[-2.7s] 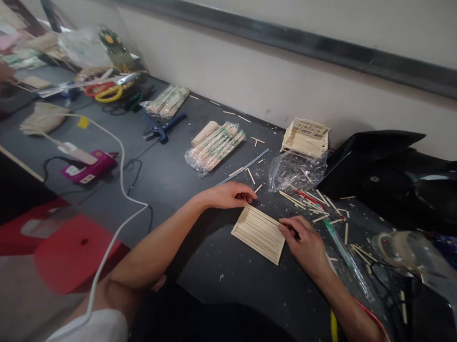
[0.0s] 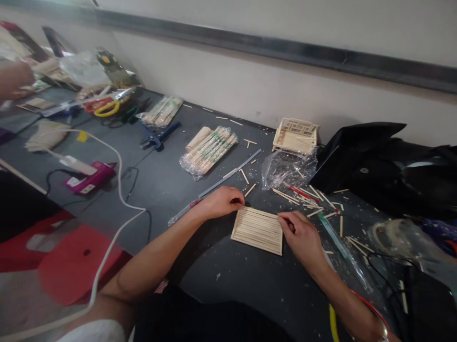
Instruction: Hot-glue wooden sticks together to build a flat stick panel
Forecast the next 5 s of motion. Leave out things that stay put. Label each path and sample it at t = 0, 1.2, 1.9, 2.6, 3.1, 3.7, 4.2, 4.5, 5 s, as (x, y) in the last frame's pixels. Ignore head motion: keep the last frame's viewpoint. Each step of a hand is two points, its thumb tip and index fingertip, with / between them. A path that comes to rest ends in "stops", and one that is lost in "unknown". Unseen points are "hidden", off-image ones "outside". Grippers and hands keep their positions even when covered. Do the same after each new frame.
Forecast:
flat wooden stick panel: (258, 231) (258, 226) (262, 233) (263, 231) (255, 247) (256, 234) stops
left hand: (239, 206)/(242, 209) (244, 204)/(238, 200) (250, 213)/(249, 205) (251, 220)/(255, 204) (258, 225)/(257, 223) (251, 214)/(244, 217) (248, 208)/(252, 203) (249, 208)/(249, 208) (246, 210)/(249, 209)
right hand: (280, 216)/(276, 219) (281, 214)/(285, 214) (282, 214)/(280, 214) (288, 212)/(282, 204) (278, 219)/(269, 215) (288, 212)/(285, 218) (298, 212)/(296, 229) (300, 210)/(293, 207) (273, 224)/(269, 221)

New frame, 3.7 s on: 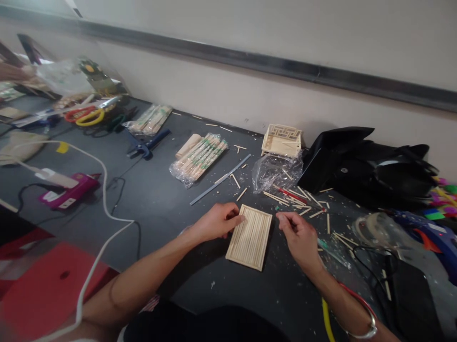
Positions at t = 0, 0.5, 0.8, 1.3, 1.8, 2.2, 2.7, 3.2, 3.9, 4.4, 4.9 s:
short wooden stick: hidden hidden hidden hidden hidden hidden (274, 197) (268, 206) (252, 212) (253, 213) (256, 214)
left hand: (244, 217)/(237, 221) (241, 212)/(244, 206) (241, 212)/(242, 212) (238, 214)/(241, 212) (240, 212)/(241, 212) (234, 197)/(234, 196) (231, 196)/(236, 197) (235, 204)/(239, 207) (238, 210)/(241, 212) (244, 210)/(244, 212) (243, 210)/(243, 212)
right hand: (279, 213)/(276, 219) (287, 212)/(287, 229) (289, 210)/(283, 208) (265, 226)/(261, 223) (266, 225)/(262, 226) (278, 216)/(271, 216) (286, 198)/(281, 201) (280, 208)/(277, 212) (263, 216)/(262, 222) (262, 214)/(261, 218) (274, 215)/(270, 216)

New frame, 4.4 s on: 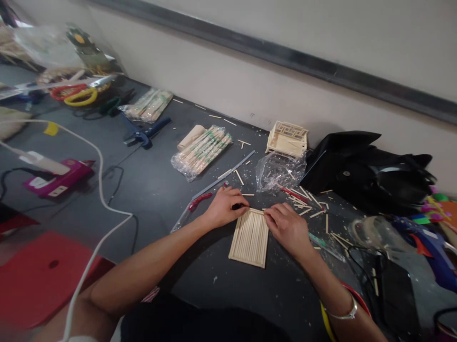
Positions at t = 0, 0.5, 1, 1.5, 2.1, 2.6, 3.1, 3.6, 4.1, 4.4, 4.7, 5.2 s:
scissors with one red and one yellow handle: (328, 297) (328, 297) (328, 297) (328, 297) (328, 297) (328, 297) (326, 291) (353, 314) (330, 294) (321, 295) (309, 298) (307, 295)
short wooden stick: (256, 211) (259, 211) (259, 211) (259, 210) (270, 219) (290, 236) (303, 229) (333, 253) (320, 268) (313, 271) (295, 273) (293, 267)
left hand: (247, 207)/(246, 209) (246, 207)/(246, 209) (247, 206)/(246, 209) (247, 207)/(246, 209) (270, 223)/(271, 222) (287, 236)/(286, 241) (310, 233)/(297, 234) (349, 262)/(319, 254) (336, 279)/(321, 272) (325, 280)/(313, 278) (292, 274)/(294, 280) (293, 267)/(290, 278)
right hand: (266, 212)/(263, 216) (277, 213)/(272, 214) (271, 213)/(268, 217) (271, 214)/(268, 218) (279, 225)/(277, 229) (318, 257)/(311, 252) (334, 314)/(329, 281) (326, 295)/(325, 271) (320, 278)/(313, 259) (316, 289)/(302, 266) (308, 297)/(293, 273) (306, 297)/(289, 276)

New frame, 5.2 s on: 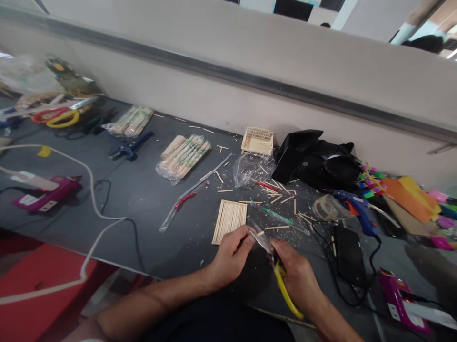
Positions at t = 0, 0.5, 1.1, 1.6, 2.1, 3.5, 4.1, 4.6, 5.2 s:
scissors with one red and one yellow handle: (276, 260) (271, 263) (285, 252) (281, 255) (281, 255) (281, 255) hidden hidden hidden
blue hot glue gun: (356, 207) (356, 207) (356, 207) (356, 207) hidden (251, 213) (248, 213) (249, 213) (253, 213)
short wooden stick: (257, 236) (255, 243) (214, 195) (215, 197) (217, 199) (221, 201) stops
left hand: (256, 234)/(257, 245) (258, 242)/(258, 256) (214, 200)/(220, 198) (218, 192)/(216, 200) (216, 201)/(221, 203) (221, 205)/(225, 202) (221, 204)/(227, 202) (221, 205)/(227, 203) (222, 208)/(220, 206)
right hand: (277, 264)/(262, 250) (271, 264)/(256, 250) (285, 256)/(278, 241) (363, 227)/(362, 232) unknown

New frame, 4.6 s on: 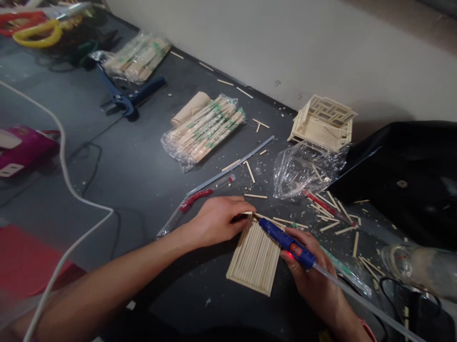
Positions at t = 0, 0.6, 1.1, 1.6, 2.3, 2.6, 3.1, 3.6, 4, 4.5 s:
short wooden stick: (247, 213) (245, 212) (245, 215) (245, 217) (245, 217) (246, 219) (242, 223) (245, 226) stops
left hand: (247, 218)/(256, 216) (248, 221)/(244, 217) (247, 220)/(246, 221) (245, 219)/(248, 221) (243, 220)/(248, 221) (241, 221)/(248, 222) (237, 222)/(246, 223) (237, 223)/(247, 224) (237, 223)/(246, 224) (241, 223)/(252, 208)

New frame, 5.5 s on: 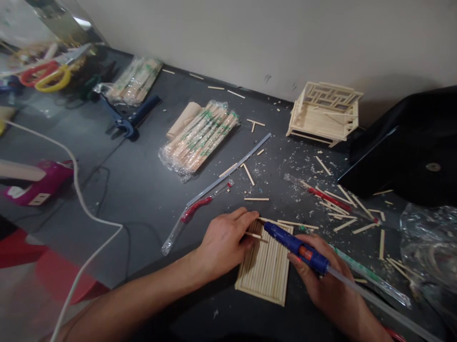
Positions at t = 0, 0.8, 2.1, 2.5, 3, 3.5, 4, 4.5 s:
blue hot glue gun: (298, 249) (305, 251) (305, 246) (304, 246) (304, 247) (311, 252) (323, 258) (340, 278)
short wooden stick: (256, 237) (255, 236) (255, 236) (255, 236) (255, 236) (256, 235) (257, 237) (271, 243)
left hand: (243, 234)/(259, 218) (244, 233)/(258, 219) (246, 233)/(259, 218) (246, 233)/(259, 217) (244, 234)/(259, 218) (246, 234)/(258, 220) (245, 233)/(259, 219) (259, 239)/(273, 228)
right hand: (292, 250)/(290, 243) (299, 252)/(298, 244) (300, 249)/(299, 241) (300, 249)/(298, 241) (299, 249)/(298, 242) (305, 255)/(305, 245) (316, 258)/(316, 252) (328, 278)/(328, 267)

